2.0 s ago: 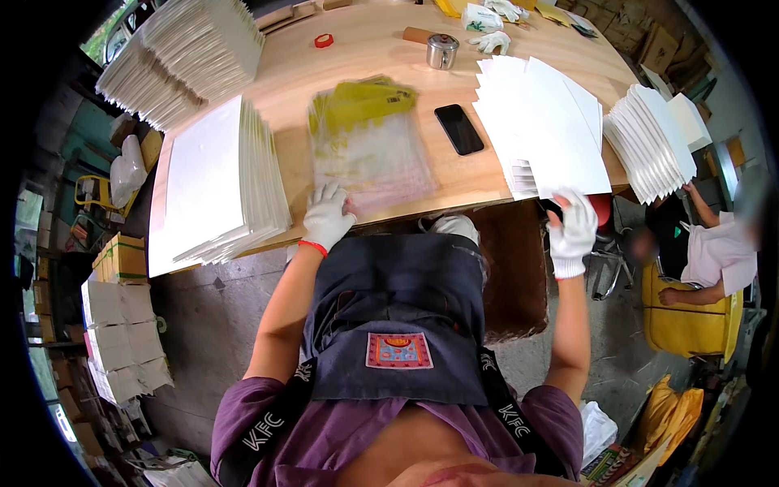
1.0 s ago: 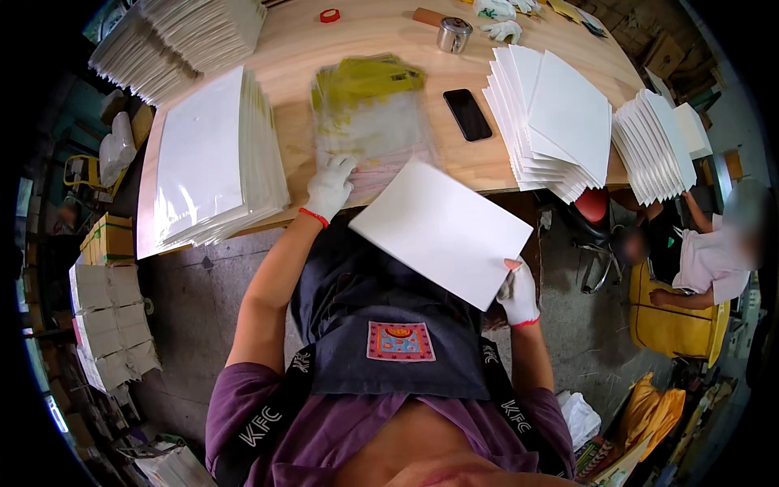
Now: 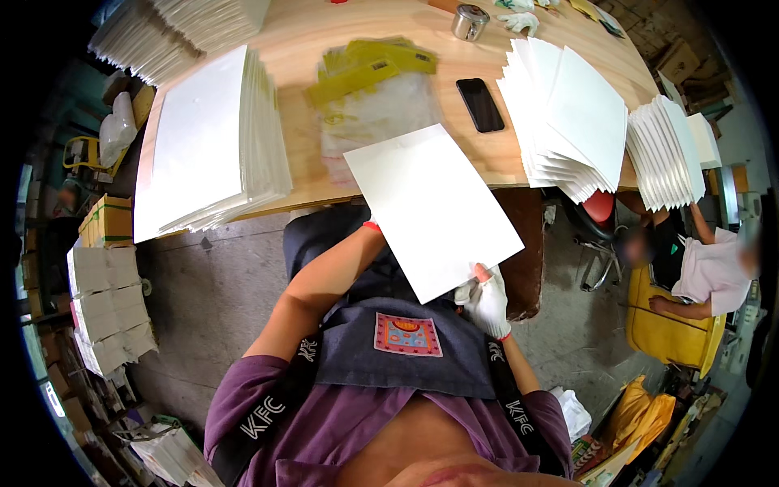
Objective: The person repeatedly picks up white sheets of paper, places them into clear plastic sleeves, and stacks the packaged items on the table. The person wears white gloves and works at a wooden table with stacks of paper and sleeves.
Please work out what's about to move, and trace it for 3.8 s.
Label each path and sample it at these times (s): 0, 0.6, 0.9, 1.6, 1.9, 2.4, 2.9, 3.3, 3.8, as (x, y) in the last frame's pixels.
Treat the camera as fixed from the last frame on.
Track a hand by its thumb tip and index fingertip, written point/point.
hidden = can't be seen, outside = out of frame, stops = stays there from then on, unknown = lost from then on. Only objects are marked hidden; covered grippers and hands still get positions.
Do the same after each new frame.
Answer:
white paper sheet: (435, 207) (394, 143) (395, 142) (389, 146) (392, 143) (391, 151) (389, 153) (387, 156) (187, 120)
clear plastic sleeve with yellow header: (383, 128) (393, 146) (394, 145) (389, 148) (392, 146) (391, 153) (390, 153) (387, 156) (185, 121)
thin adhesive backing strip: hidden hidden hidden (401, 216) (411, 214) (521, 251) hidden hidden hidden
left hand: (424, 187)/(429, 176) (379, 221)/(387, 219) (359, 222)/(368, 220) (354, 219)/(360, 222) (353, 220)/(360, 222) (347, 229)/(346, 226) (358, 223)/(355, 221) (356, 211)/(351, 201) (132, 220)/(125, 201)
right hand: (479, 264)/(467, 263) (404, 224)/(396, 222) (378, 225)/(378, 220) (446, 222)/(441, 215) (366, 228)/(363, 218) (522, 301)/(527, 303) (444, 211)/(449, 201) (457, 201)/(450, 211) (256, 165)/(262, 179)

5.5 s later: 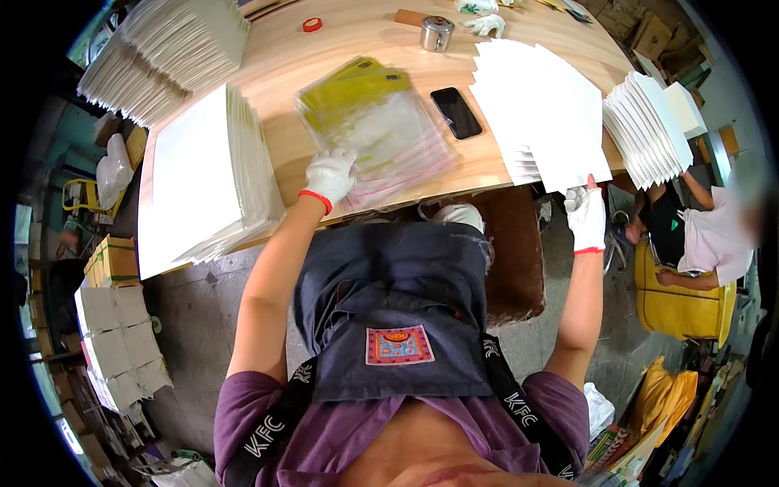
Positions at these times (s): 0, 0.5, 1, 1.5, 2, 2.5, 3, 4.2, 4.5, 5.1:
white paper sheet: (567, 124) (430, 226) (431, 208) (429, 201) (421, 208) (384, 201) (393, 211) (369, 163) (369, 172) (365, 177)
clear plastic sleeve with yellow header: (375, 131) (367, 126) (369, 125) (366, 120) (369, 138) (347, 173) (363, 172) (367, 166) (368, 174) (364, 177)
thin adhesive backing strip: hidden hidden hidden hidden hidden hidden hidden (403, 224) (521, 248) hidden
left hand: (349, 175)/(353, 161) (340, 171)/(343, 160) (342, 173)/(346, 158) (334, 163)/(347, 146) (356, 183)/(346, 169) (358, 218)/(360, 212) (361, 231)/(365, 225) (343, 238)/(350, 238) (342, 249)/(349, 252) (340, 242)/(337, 238)
right hand: (593, 178)/(578, 176) (512, 239)/(495, 224) (488, 250)/(483, 244) (483, 244)/(477, 236) (467, 259)/(459, 249) (435, 238)/(428, 233) (441, 254)/(435, 251) (375, 234)/(377, 234) (518, 271)/(525, 273) (423, 220)/(431, 215)

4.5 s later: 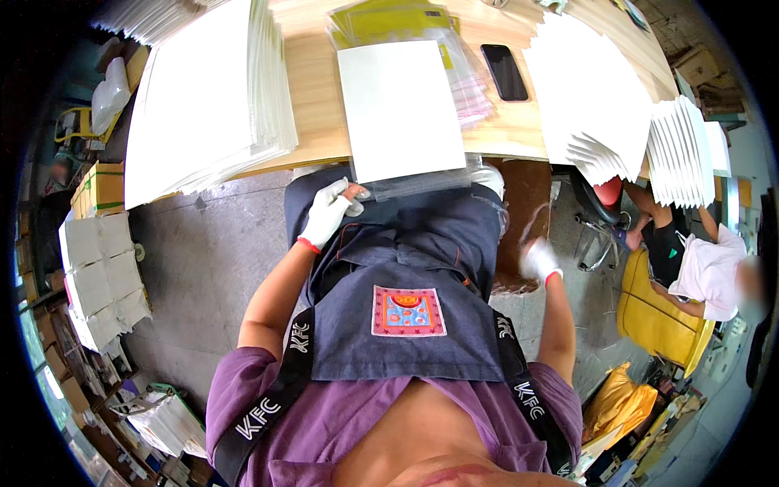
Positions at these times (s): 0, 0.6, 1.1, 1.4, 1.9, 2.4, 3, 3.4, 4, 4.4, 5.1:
white paper sheet: (400, 111) (396, 115) (364, 108) (181, 91) (200, 91) stops
white paper sheet: (602, 97) (602, 97) (602, 97) (602, 97) (602, 97) (622, 110) (523, 144) (462, 176) (459, 153) (452, 166) (397, 99)
clear plastic sleeve with yellow header: (400, 113) (396, 115) (364, 108) (181, 91) (200, 91) stops
clear plastic sleeve with yellow header: hidden hidden hidden (411, 110) (411, 110) (431, 84) (400, 70) (405, 70) (405, 58) (399, 82) (397, 102)
left hand: (354, 189)/(360, 193) (353, 181)/(351, 176) (308, 175)/(302, 154) (133, 186)/(128, 165) (305, 207)/(291, 185) (395, 110)/(392, 81) (382, 121)/(385, 106) (375, 125)/(383, 108) (361, 107)/(386, 88) (405, 128)/(402, 112) (403, 192)/(414, 188)
right hand: (524, 246)/(530, 249) (449, 174)/(459, 171) (432, 169)/(430, 179) (280, 110)/(285, 123) (563, 146)/(553, 140) (632, 168)/(626, 160) (602, 195)/(593, 177) (536, 197)/(522, 188) (519, 196)/(510, 184) (516, 214)/(506, 201) (430, 187)/(413, 180)

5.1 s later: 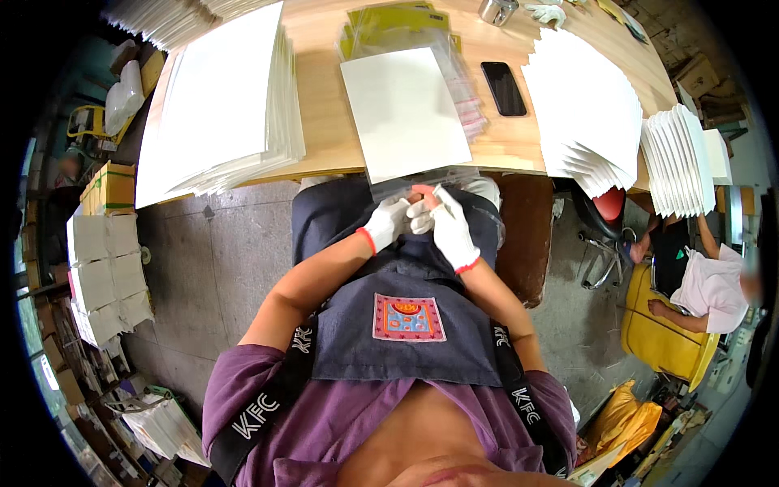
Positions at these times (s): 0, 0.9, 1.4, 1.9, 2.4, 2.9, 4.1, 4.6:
white paper sheet: (404, 114) (409, 120) (408, 118) (396, 133) (211, 87) (217, 90) stops
white paper sheet: (593, 97) (593, 97) (593, 97) (593, 97) (593, 97) (593, 97) (482, 190) (473, 178)
clear plastic sleeve with yellow header: (404, 117) (408, 122) (409, 118) (396, 132) (210, 88) (217, 90) stops
left hand: (406, 204)/(417, 200) (368, 191)/(374, 199) (375, 191)/(372, 188) (354, 186)/(351, 168) (159, 166)/(157, 143) (198, 212)/(199, 200) (397, 122)/(401, 107) (387, 124)/(395, 107)
right hand: (431, 199)/(416, 192) (543, 244)/(543, 250) (462, 191)/(462, 174) (459, 185)/(455, 192) (277, 108)/(282, 126) (503, 133)/(497, 132) (558, 227)/(543, 208) (519, 225)/(513, 214)

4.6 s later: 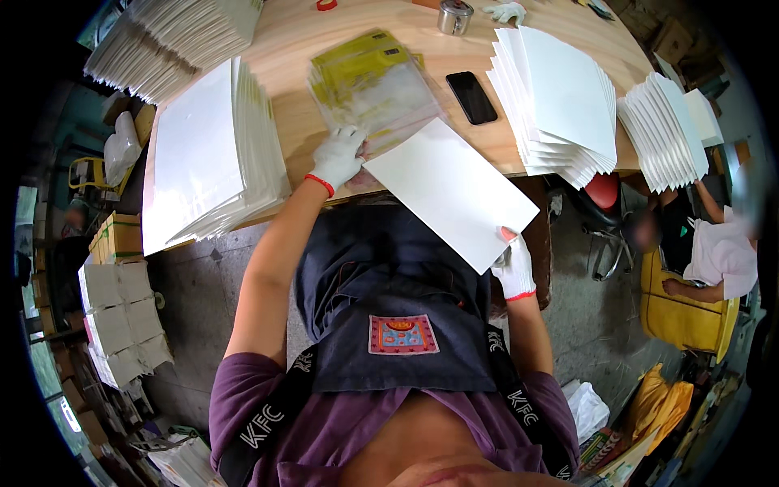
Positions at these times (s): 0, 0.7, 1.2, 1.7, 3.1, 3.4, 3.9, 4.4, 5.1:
white paper sheet: (452, 191) (446, 185) (440, 191) (408, 168) (377, 157) (377, 161) (326, 165) (194, 155) (194, 155)
clear plastic sleeve with yellow header: (375, 95) (374, 90) (378, 111) (396, 151) (377, 159) (377, 161) (326, 165) (194, 155) (194, 155)
clear plastic sleeve with yellow header: hidden hidden hidden hidden hidden hidden hidden (356, 138) (375, 136)
left hand: (358, 155)/(363, 138) (353, 135)/(364, 124) (375, 157)/(361, 143) (409, 221)/(413, 215) (343, 239)/(352, 222) (349, 231)/(346, 229) (279, 241)/(276, 222) (165, 234)/(152, 220) (381, 205)/(382, 179)
right hand: (503, 228)/(496, 218) (494, 229)/(486, 219) (482, 238)/(475, 234) (442, 224)/(436, 213) (489, 236)/(497, 236) (440, 212)/(444, 203) (402, 219)/(404, 226) (271, 170)/(278, 182) (558, 139)/(565, 136)

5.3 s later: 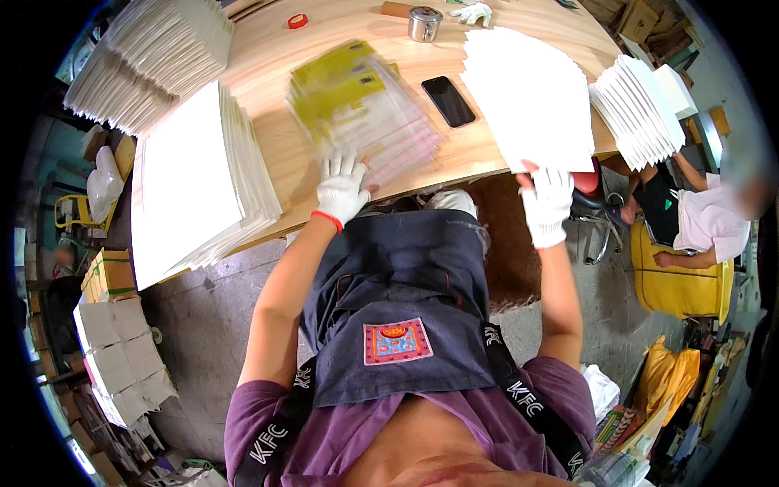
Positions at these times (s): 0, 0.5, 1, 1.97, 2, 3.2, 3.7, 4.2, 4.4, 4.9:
white paper sheet: (538, 107) (540, 112) (434, 214) (431, 200) (431, 200) (368, 156) (368, 157) (363, 162) (364, 159) (359, 169)
clear plastic sleeve with yellow header: (365, 131) (366, 123) (370, 127) (366, 136) (368, 135) (359, 162) (359, 162) (358, 165) (360, 161) (351, 170)
left hand: (372, 187)/(366, 162) (353, 180)/(359, 161) (337, 179)/(343, 165) (368, 185)/(375, 176) (369, 186)/(377, 177) (364, 238)/(369, 236) (342, 233)/(349, 232) (333, 245)/(330, 235) (345, 238)/(345, 229) (328, 222)/(321, 210)
right hand: (525, 173)/(536, 176) (570, 166)/(571, 155) (495, 235)/(488, 230) (488, 235)/(482, 225) (488, 234)/(482, 224) (399, 231)/(389, 232) (388, 222)/(387, 224) (482, 249)/(488, 243) (423, 223)/(420, 207) (433, 201)/(427, 204)

